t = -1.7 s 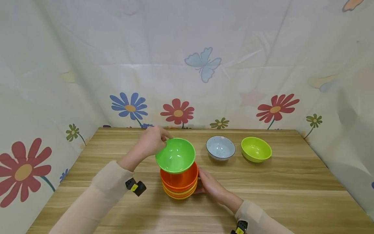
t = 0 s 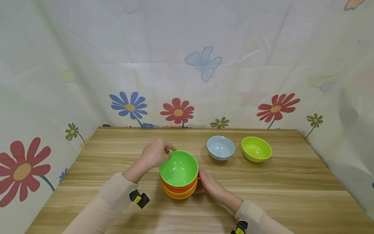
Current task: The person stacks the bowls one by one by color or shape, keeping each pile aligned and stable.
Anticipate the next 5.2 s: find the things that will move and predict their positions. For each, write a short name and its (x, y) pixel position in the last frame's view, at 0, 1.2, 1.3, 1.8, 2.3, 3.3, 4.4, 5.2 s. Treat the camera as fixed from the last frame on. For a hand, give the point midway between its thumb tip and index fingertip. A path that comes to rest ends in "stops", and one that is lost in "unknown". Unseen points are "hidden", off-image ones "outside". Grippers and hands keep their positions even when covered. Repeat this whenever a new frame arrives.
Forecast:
left hand: (175, 152) (178, 153) (177, 153) (177, 154) (177, 154) (174, 149) (169, 159) (170, 164)

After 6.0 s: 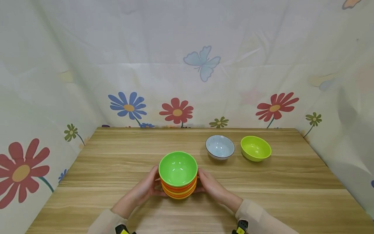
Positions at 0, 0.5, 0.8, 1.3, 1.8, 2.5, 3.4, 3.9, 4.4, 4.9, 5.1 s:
right hand: (195, 167) (196, 167) (198, 165) (199, 166) (205, 157) (216, 146) (229, 139) (231, 139) (234, 143) stops

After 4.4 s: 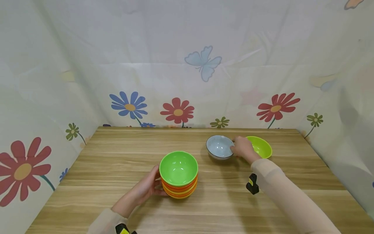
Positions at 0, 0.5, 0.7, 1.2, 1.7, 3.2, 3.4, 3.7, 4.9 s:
light blue ceramic bowl: (220, 148) (220, 148) (220, 147) (221, 147) (220, 148) (216, 150) (216, 149) (215, 146) (202, 141)
right hand: (234, 143) (235, 144) (235, 144) (234, 144) (234, 144) (228, 141) (227, 139) (226, 136) (213, 128)

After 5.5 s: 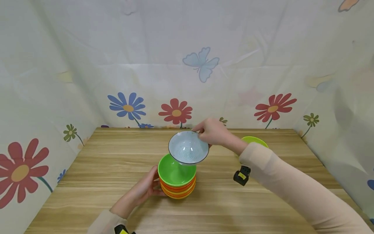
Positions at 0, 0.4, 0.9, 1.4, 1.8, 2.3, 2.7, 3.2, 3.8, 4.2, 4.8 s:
light blue ceramic bowl: (188, 148) (182, 156) (178, 162) (177, 164) stops
right hand: (198, 133) (191, 141) (188, 147) (187, 150) (187, 150) (187, 150) (186, 150) (186, 150) (186, 151) (187, 150) (192, 148)

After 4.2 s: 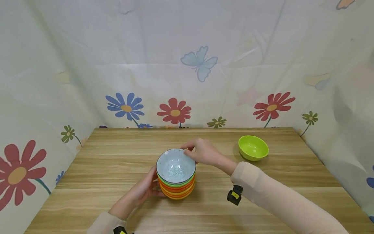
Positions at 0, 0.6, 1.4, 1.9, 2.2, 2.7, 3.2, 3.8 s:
right hand: (186, 150) (191, 148) (211, 148) (225, 141) (233, 140) (247, 139) (258, 140) (264, 143)

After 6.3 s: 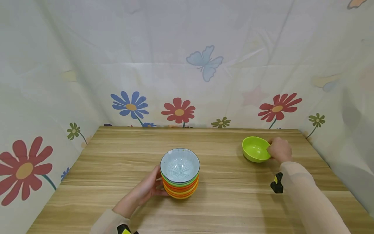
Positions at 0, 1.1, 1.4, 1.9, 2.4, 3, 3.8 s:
lime yellow plastic bowl: (257, 150) (244, 150) (239, 148) (231, 143) (224, 141) (214, 138) (200, 139)
right hand: (270, 146) (256, 142) (250, 139) (241, 134) (234, 131) (224, 125) (209, 125)

